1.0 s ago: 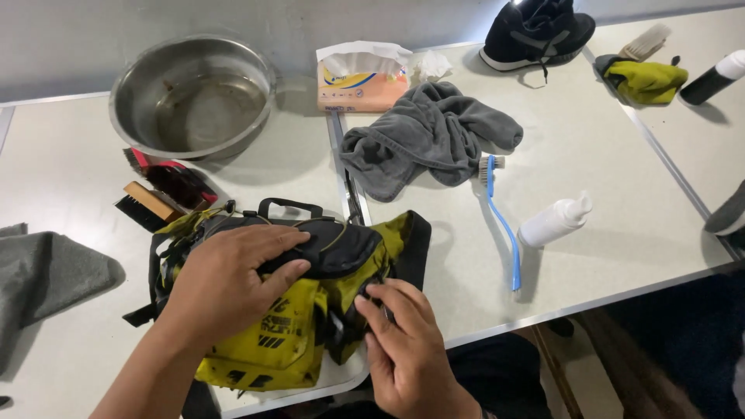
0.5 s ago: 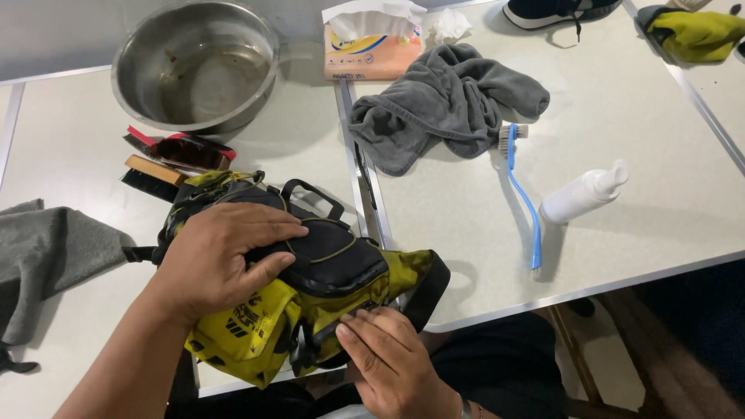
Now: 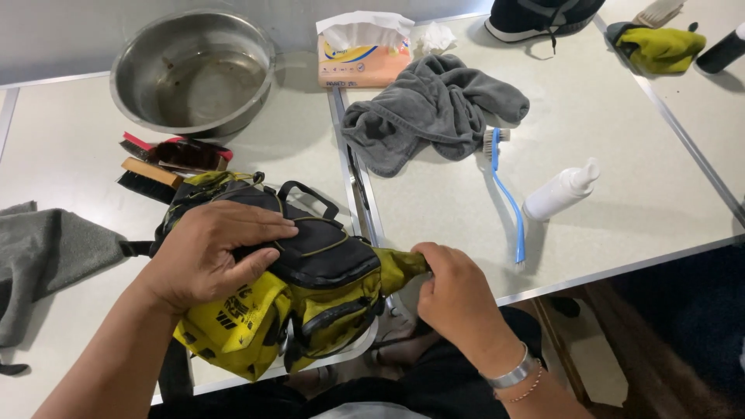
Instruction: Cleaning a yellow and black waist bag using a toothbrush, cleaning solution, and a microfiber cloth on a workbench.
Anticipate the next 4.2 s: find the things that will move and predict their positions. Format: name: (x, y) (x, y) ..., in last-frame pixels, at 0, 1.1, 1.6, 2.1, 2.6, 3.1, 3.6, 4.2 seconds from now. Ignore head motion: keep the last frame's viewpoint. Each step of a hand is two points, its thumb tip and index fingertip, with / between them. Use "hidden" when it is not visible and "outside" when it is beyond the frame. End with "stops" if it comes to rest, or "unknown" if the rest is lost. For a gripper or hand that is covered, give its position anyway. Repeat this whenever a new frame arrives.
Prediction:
yellow and black waist bag: (279, 274) (266, 281) (296, 314) (291, 234) (276, 235) (276, 226) (272, 209) (242, 216)
left hand: (276, 254)/(296, 234) outside/(233, 317) (224, 381)/(224, 315) (224, 208)/(224, 189) (195, 339)/(221, 348) (281, 334)/(310, 317) (286, 349)/(298, 299) (248, 347)/(267, 281)
right hand: (435, 282)/(414, 251) (403, 299)/(398, 303) outside (339, 416)/(315, 358) outside/(275, 368) (296, 396)/(287, 378) (282, 390)/(279, 383) (535, 201)/(596, 174)

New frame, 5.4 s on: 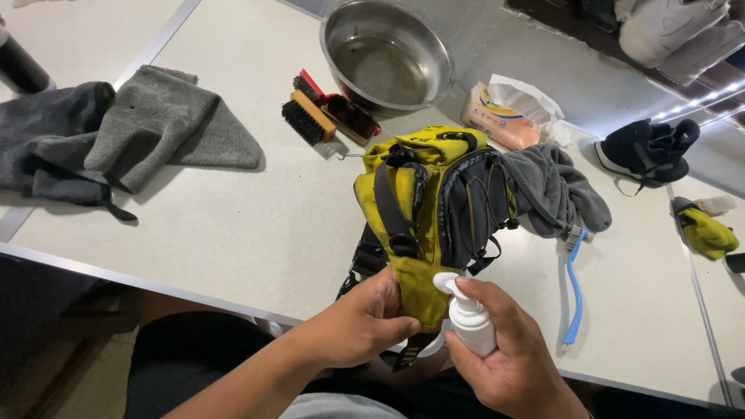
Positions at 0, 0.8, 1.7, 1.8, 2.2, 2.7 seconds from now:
white foam pump bottle: (469, 319) (666, 310) (665, 318) stops
blue long-handled toothbrush: (575, 285) (575, 285) (578, 280) (558, 285) (488, 312) (489, 312)
left hand: (422, 323)/(440, 281) (423, 308)/(435, 282) (418, 320)/(431, 276) (419, 323)/(433, 277) stops
right hand: (445, 342)/(460, 283) (641, 304)/(702, 291) (582, 292)/(583, 263) (557, 288)/(568, 262) (480, 311)/(465, 277) (487, 320)/(446, 263)

